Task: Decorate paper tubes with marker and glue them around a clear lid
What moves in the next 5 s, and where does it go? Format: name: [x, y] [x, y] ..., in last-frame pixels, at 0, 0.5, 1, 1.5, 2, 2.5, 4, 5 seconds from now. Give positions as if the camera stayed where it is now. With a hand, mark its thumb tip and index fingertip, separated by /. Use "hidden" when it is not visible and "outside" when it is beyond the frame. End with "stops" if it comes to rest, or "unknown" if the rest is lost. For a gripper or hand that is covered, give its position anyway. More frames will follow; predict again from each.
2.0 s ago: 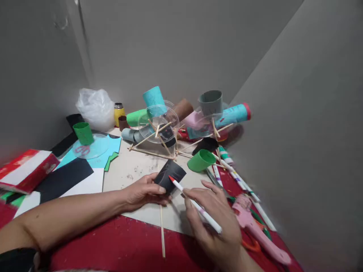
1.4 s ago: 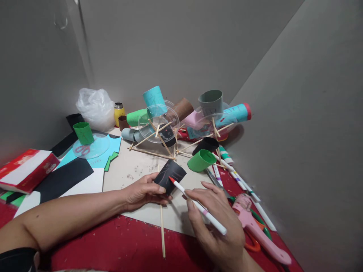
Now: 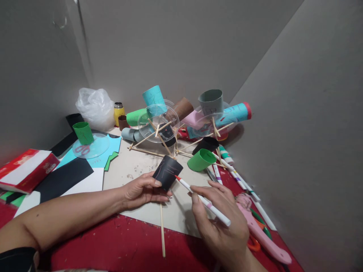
black paper tube: [168, 172] [168, 171] [170, 176] [169, 173] [169, 173] [169, 173] [168, 173] [171, 179]
white marker with red tip: [203, 200] [200, 205] [196, 206] [202, 204] [203, 204] [198, 207] [200, 206] [213, 184]
left hand: [161, 186]/[169, 178] [161, 185]/[169, 178] [167, 192]/[170, 182] [163, 187]/[169, 180] [163, 188]/[169, 180] [163, 188]/[169, 180] [160, 185]/[168, 180] [168, 197]/[171, 181]
right hand: [195, 196]/[190, 194] [193, 200]/[187, 200] [190, 202]/[183, 200] [195, 199]/[188, 198] [195, 200]/[189, 197] [191, 202]/[185, 202] [193, 201]/[188, 202] [201, 186]/[200, 174]

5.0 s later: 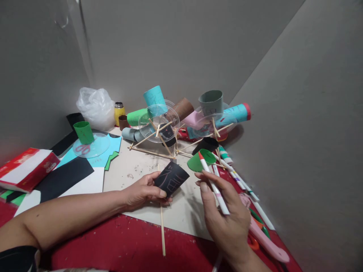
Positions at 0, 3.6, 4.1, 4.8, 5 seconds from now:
black paper tube: [171, 179] [95, 127] stops
white marker with red tip: [213, 184] [200, 194] [216, 161] [217, 192] [206, 200]
green paper tube: [201, 160] [201, 160] [199, 159] [179, 183] [170, 193]
left hand: [168, 197]/[171, 180] [102, 132]/[88, 117] [154, 178]/[159, 158] [165, 195]/[166, 170] [169, 213]/[176, 187]
right hand: [201, 186]/[200, 174] [190, 196]/[185, 188] [209, 163]/[206, 155] [202, 189]/[198, 182] [195, 202]/[190, 196]

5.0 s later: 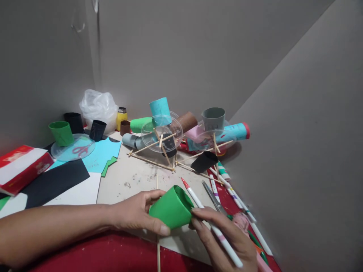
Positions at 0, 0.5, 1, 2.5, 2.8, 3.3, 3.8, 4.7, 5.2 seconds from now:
white marker with red tip: [210, 221] [203, 221] [196, 222] [202, 219] [200, 217] [197, 222] [194, 228] [195, 226] [192, 226]
green paper tube: [171, 209] [168, 213] [164, 210] [164, 205] [164, 209] [160, 189] [157, 186] [159, 189] [159, 189]
left hand: [171, 233]/[177, 202] [168, 258]/[173, 209] [167, 247]/[172, 206] [167, 238]/[169, 204] [163, 251]/[173, 207] [166, 214]/[165, 197] [166, 206]/[162, 193] [168, 212]/[167, 192] [167, 213]/[165, 193]

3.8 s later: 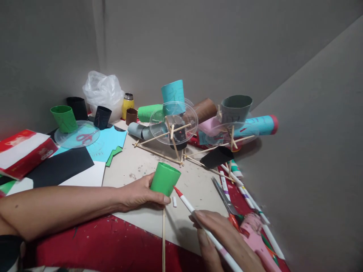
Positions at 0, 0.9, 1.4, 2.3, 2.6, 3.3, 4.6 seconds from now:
white marker with red tip: [207, 230] [208, 228] [204, 227] [202, 223] [207, 228] [198, 226] [211, 226]
left hand: [175, 203]/[169, 187] [176, 209]/[174, 187] [176, 210]/[172, 187] [177, 210]/[173, 187] [176, 209]/[173, 188] stops
right hand: [205, 233]/[198, 216] [200, 225]/[195, 214] [199, 224]/[193, 213] [196, 222]/[191, 210] [199, 226]/[193, 216] [194, 224]/[185, 214] [202, 222]/[197, 215]

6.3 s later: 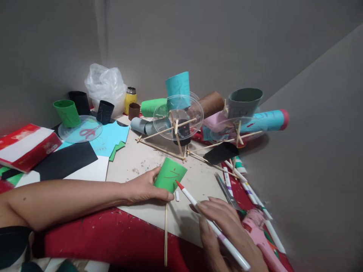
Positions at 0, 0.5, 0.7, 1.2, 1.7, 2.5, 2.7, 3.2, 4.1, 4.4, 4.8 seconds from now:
white marker with red tip: [212, 224] [206, 219] [206, 219] [206, 223] [206, 230] [206, 230] [207, 229] [208, 225] [224, 217] [225, 217] [221, 214]
left hand: [180, 202]/[175, 180] [180, 203]/[176, 181] [178, 207]/[175, 181] [177, 207]/[175, 182] [176, 206]/[175, 181] [175, 207]/[176, 181] [175, 208]/[175, 181] [175, 209]/[175, 179] [175, 200]/[179, 184] [176, 195]/[178, 181] [176, 196]/[178, 181]
right hand: [204, 221]/[200, 211] [200, 218]/[194, 208] [199, 218]/[193, 207] [200, 219]/[192, 211] [201, 223]/[192, 220] [200, 224]/[192, 221] [200, 221]/[193, 220] [201, 219]/[194, 218] [215, 214]/[212, 203] [215, 215]/[213, 206] [210, 213]/[208, 201]

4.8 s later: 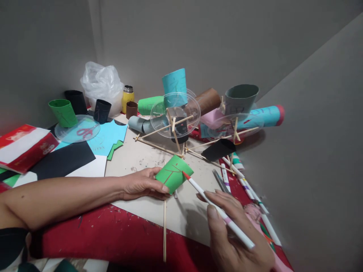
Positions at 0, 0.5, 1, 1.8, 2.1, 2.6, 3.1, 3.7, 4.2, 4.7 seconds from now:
white marker with red tip: [217, 209] [220, 210] [221, 207] [221, 220] [216, 215] [218, 213] [221, 214] [218, 214] [220, 212] [215, 222]
left hand: [173, 193]/[176, 178] [171, 191]/[176, 178] [168, 190]/[174, 179] [167, 188]/[172, 181] [168, 189]/[173, 181] [167, 189]/[173, 180] [167, 187]/[172, 181] [166, 189]/[173, 181] [167, 186]/[172, 181] [169, 189]/[174, 182]
right hand: [207, 208]/[204, 197] [210, 208]/[207, 198] [213, 204]/[209, 196] [210, 215]/[205, 208] [206, 212]/[203, 203] [209, 210]/[206, 203] [211, 210]/[207, 203] [208, 210]/[205, 202] [212, 208]/[207, 201] [205, 218]/[201, 209]

